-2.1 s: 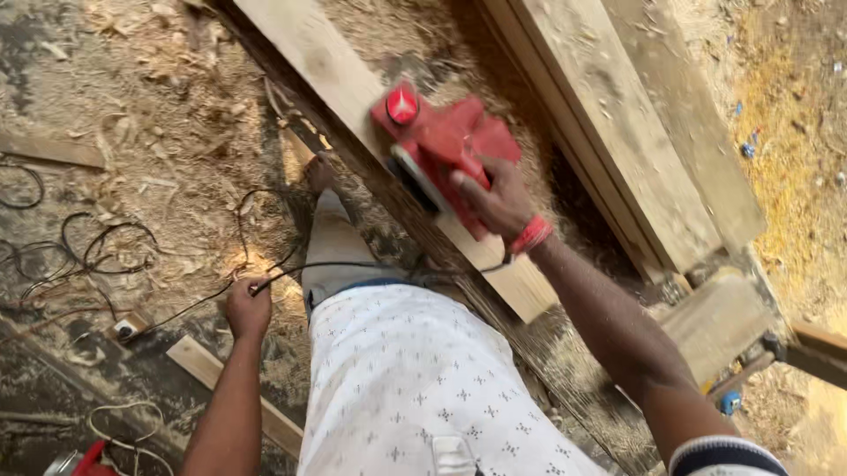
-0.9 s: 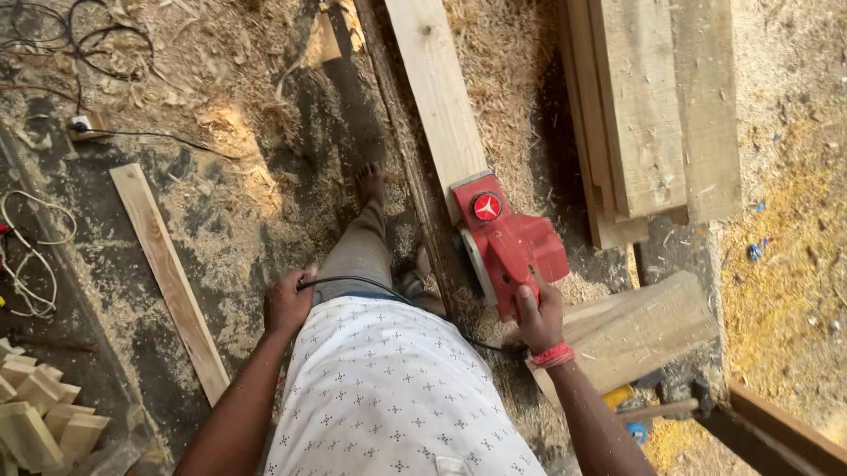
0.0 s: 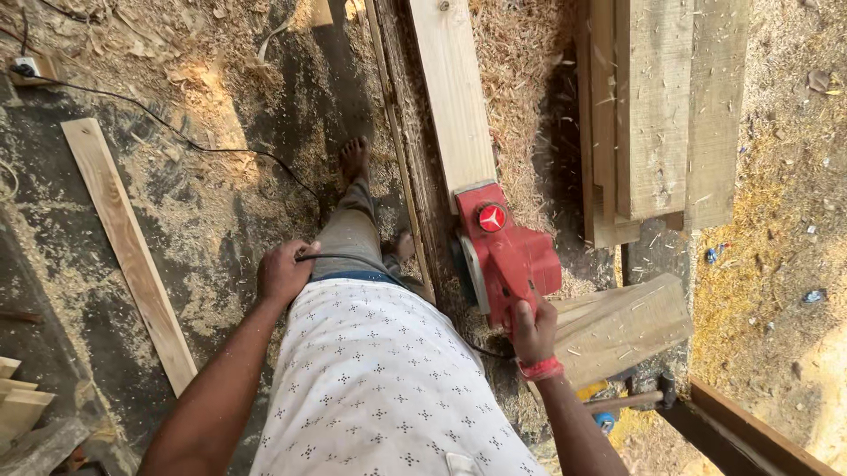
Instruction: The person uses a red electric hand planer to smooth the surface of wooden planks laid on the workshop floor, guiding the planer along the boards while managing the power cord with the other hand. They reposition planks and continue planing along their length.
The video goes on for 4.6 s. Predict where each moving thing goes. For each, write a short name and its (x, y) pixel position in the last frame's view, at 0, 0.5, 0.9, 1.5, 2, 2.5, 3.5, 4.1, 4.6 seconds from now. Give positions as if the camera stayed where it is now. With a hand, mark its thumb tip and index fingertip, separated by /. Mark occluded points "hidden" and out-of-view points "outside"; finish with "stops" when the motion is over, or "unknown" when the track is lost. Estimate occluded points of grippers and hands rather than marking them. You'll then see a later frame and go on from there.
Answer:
red electric hand planer: (507, 258) (460, 4) (504, 208) (467, 39) (472, 98) (486, 174) (490, 231) (452, 56) (490, 231)
black power cord: (331, 255) (260, 197) (295, 242) (264, 225) (263, 232) (303, 207) (320, 232) (263, 200) (323, 230)
left hand: (318, 249)/(310, 252) (246, 221)/(254, 233) (301, 234)/(296, 249) (261, 227)/(265, 242) (271, 226)/(274, 243) (292, 218)/(292, 233) (314, 234)/(311, 236) (252, 223)/(258, 237) (314, 226)/(308, 242)
right hand: (517, 275)/(504, 285) outside/(459, 1) (516, 221)/(499, 250) (487, 30)/(462, 61) (485, 101)/(471, 121) (495, 193)/(484, 215) (496, 256)/(486, 266) (465, 59)/(461, 105) (499, 260)/(490, 272)

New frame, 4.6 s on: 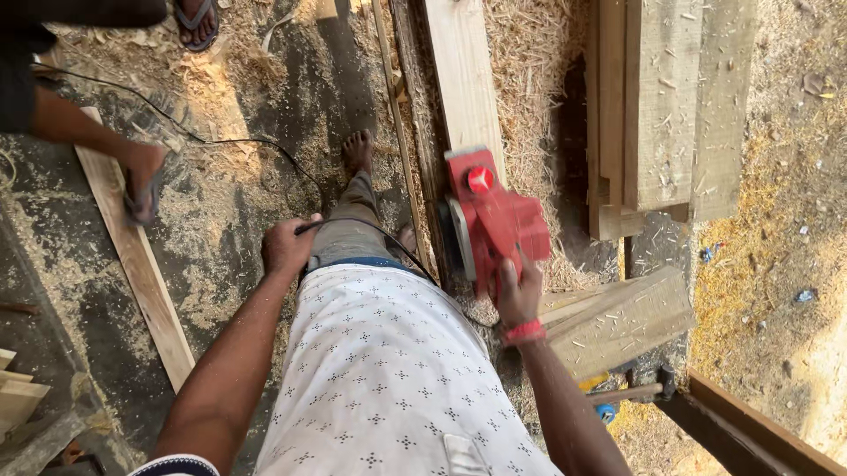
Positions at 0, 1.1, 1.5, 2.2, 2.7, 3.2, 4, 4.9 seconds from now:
red electric hand planer: (496, 222) (520, 236) (489, 33) (502, 231) (489, 131) outside (500, 160) outside
black power cord: (328, 221) (345, 228) (282, 192) (323, 225) (295, 198) (255, 146) (319, 142) outside
left hand: (320, 216)/(313, 233) (343, 222)/(328, 229) (275, 206)/(274, 211) (315, 220)/(307, 225) (278, 208)/(278, 228) (234, 166)/(243, 186) (315, 131)/(301, 142) (174, 6)/(191, 35)
right hand: (505, 250)/(495, 263) (537, 258)/(522, 269) (508, 24)/(494, 67) (514, 250)/(500, 263) (503, 157)/(493, 176) outside (511, 183)/(500, 204) outside

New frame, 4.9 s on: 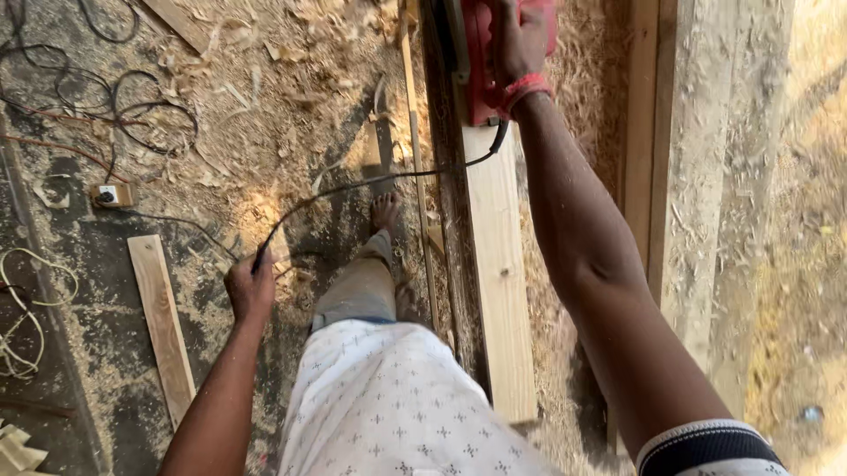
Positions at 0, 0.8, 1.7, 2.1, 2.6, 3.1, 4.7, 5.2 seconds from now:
red electric hand planer: (496, 46) (520, 268) (499, 81) (519, 333) (495, 147) outside outside (514, 255)
black power cord: (283, 219) (349, 260) (287, 215) (357, 271) (300, 215) (295, 203) (273, 158) (336, 210)
left hand: (266, 243)/(275, 255) (334, 267)/(330, 273) (279, 224)/(284, 243) (360, 265)/(344, 265) (284, 235)/(283, 255) (278, 232)/(279, 261) (257, 182)/(266, 200) (336, 203)/(321, 209)
right hand: outside/(494, 37) (533, 305)/(520, 305) (507, 80)/(490, 70) (525, 356)/(514, 363) (505, 145)/(495, 174) outside outside (523, 281)/(507, 282)

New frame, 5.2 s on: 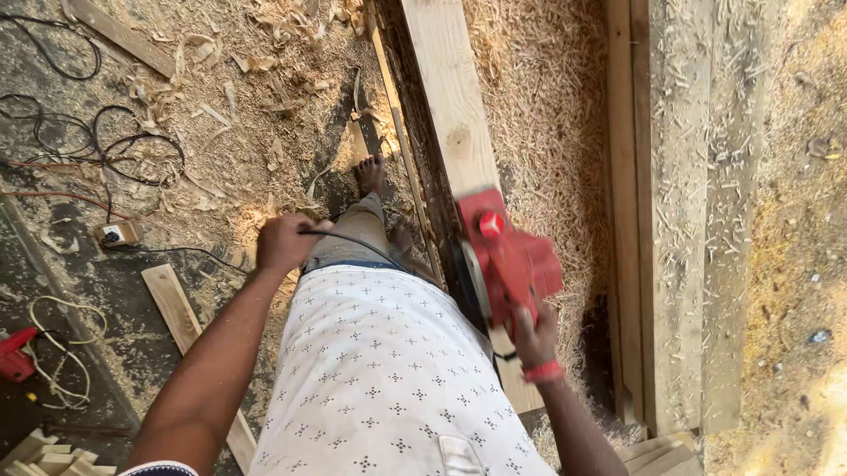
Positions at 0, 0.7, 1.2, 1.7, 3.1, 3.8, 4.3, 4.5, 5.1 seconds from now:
red electric hand planer: (508, 262) (445, 8) outside (500, 178) (482, 90) outside (478, 132) (481, 146) outside
black power cord: (331, 234) (288, 180) (246, 134) (344, 190) (318, 173) (262, 147) (330, 187) (348, 180) (249, 149)
left hand: (330, 228)/(317, 235) (260, 180)/(256, 206) (204, 120)/(217, 150) (336, 158)/(325, 158) (293, 137)/(287, 139) (223, 125)/(231, 141) (303, 150)/(289, 146) (327, 146)/(315, 143) (204, 124)/(215, 156)
right hand: (519, 289)/(505, 287) (456, 25)/(452, 60) outside (507, 219)/(499, 218) (494, 140)/(484, 151) outside (491, 179)/(482, 183) (494, 198)/(483, 207) outside

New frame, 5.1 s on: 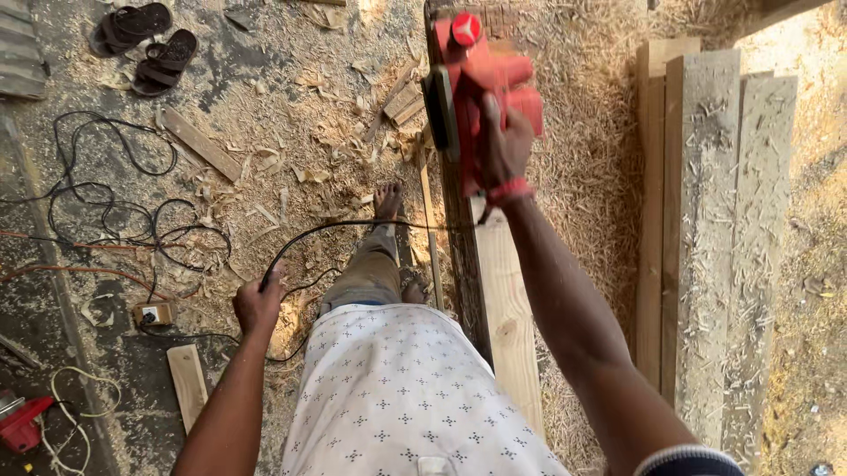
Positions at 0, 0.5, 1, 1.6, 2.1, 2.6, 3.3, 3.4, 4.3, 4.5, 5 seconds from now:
red electric hand planer: (482, 99) (540, 133) (591, 240) (580, 241) stops
black power cord: (291, 243) (326, 241) (426, 217) (373, 230) (367, 276) (362, 283) stops
smooth pale wooden plank: (504, 297) (504, 297) (504, 297) (504, 297) (517, 384) (476, 380) outside outside outside outside (138, 417)
left hand: (277, 266)/(279, 291) (301, 251)/(300, 260) (414, 229)/(410, 227) (370, 289)/(358, 290) (378, 383)/(371, 381) outside outside outside outside outside outside
right hand: (492, 105)/(484, 135) (567, 121)/(552, 126) (593, 274)/(602, 267) (499, 471)/(545, 457) outside/(551, 464) outside outside outside outside outside outside

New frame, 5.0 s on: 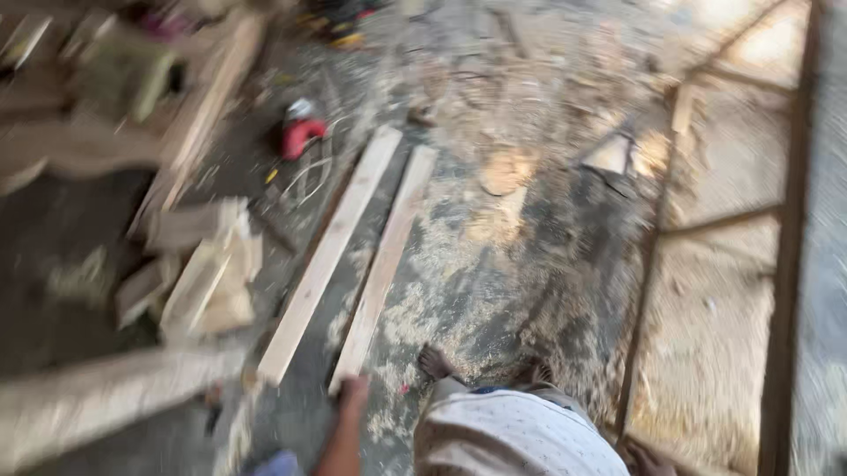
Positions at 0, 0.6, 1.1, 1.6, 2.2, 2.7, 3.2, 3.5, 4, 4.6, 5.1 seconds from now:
rough weathered wooden plank: outside outside outside outside (814, 251) (771, 295) (758, 200) (763, 143) (780, 178) (779, 198) (792, 164)
left hand: (370, 356)/(361, 377) (509, 315)/(487, 323) (560, 321)/(542, 326) (655, 211)/(636, 213) outside (816, 312)/(802, 325) (839, 144)/(784, 147) (846, 128)/(812, 98) outside/(815, 202) outside/(834, 183) outside/(826, 185)
right hand: (613, 410)/(613, 419) (721, 433)/(721, 431) outside outside (743, 418)/(788, 441) (710, 424)/(746, 435) (732, 368)/(767, 371) (746, 327)/(754, 325) outside/(791, 296) outside/(830, 274) outside/(838, 272)

